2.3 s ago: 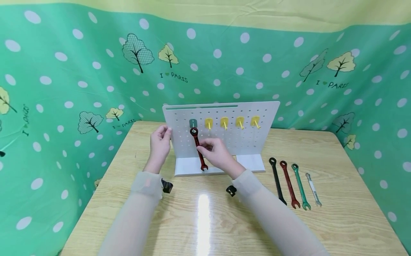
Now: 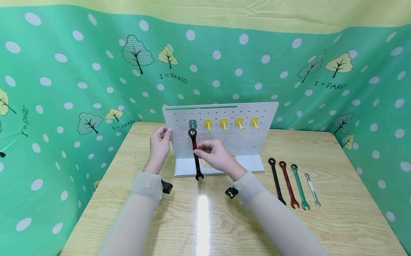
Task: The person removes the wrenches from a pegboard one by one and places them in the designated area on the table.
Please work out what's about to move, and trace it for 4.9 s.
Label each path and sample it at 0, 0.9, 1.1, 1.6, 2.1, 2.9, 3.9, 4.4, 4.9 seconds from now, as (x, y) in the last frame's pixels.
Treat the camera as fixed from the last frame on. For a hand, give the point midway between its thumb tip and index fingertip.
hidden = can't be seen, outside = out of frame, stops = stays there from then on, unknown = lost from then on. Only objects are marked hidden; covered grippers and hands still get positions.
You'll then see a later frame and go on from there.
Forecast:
red combination wrench: (196, 154) (201, 157) (203, 159) (207, 160) (214, 161) (226, 163) (241, 161) (249, 161) (258, 161)
right hand: (191, 152) (196, 156) (198, 157) (203, 159) (210, 159) (222, 160) (238, 158) (246, 157) (255, 157)

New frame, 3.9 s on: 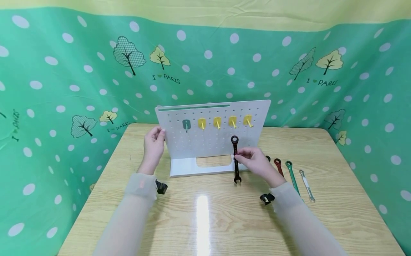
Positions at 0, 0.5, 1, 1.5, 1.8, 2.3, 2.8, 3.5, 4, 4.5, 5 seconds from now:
red combination wrench: (236, 159) (243, 159) (252, 159) (260, 159) (267, 160) (277, 162) (286, 165) (300, 169) (309, 175) (315, 184) (317, 186)
right hand: (233, 157) (240, 156) (249, 155) (258, 155) (266, 156) (276, 158) (285, 159) (299, 163) (307, 168) (313, 177) (316, 179)

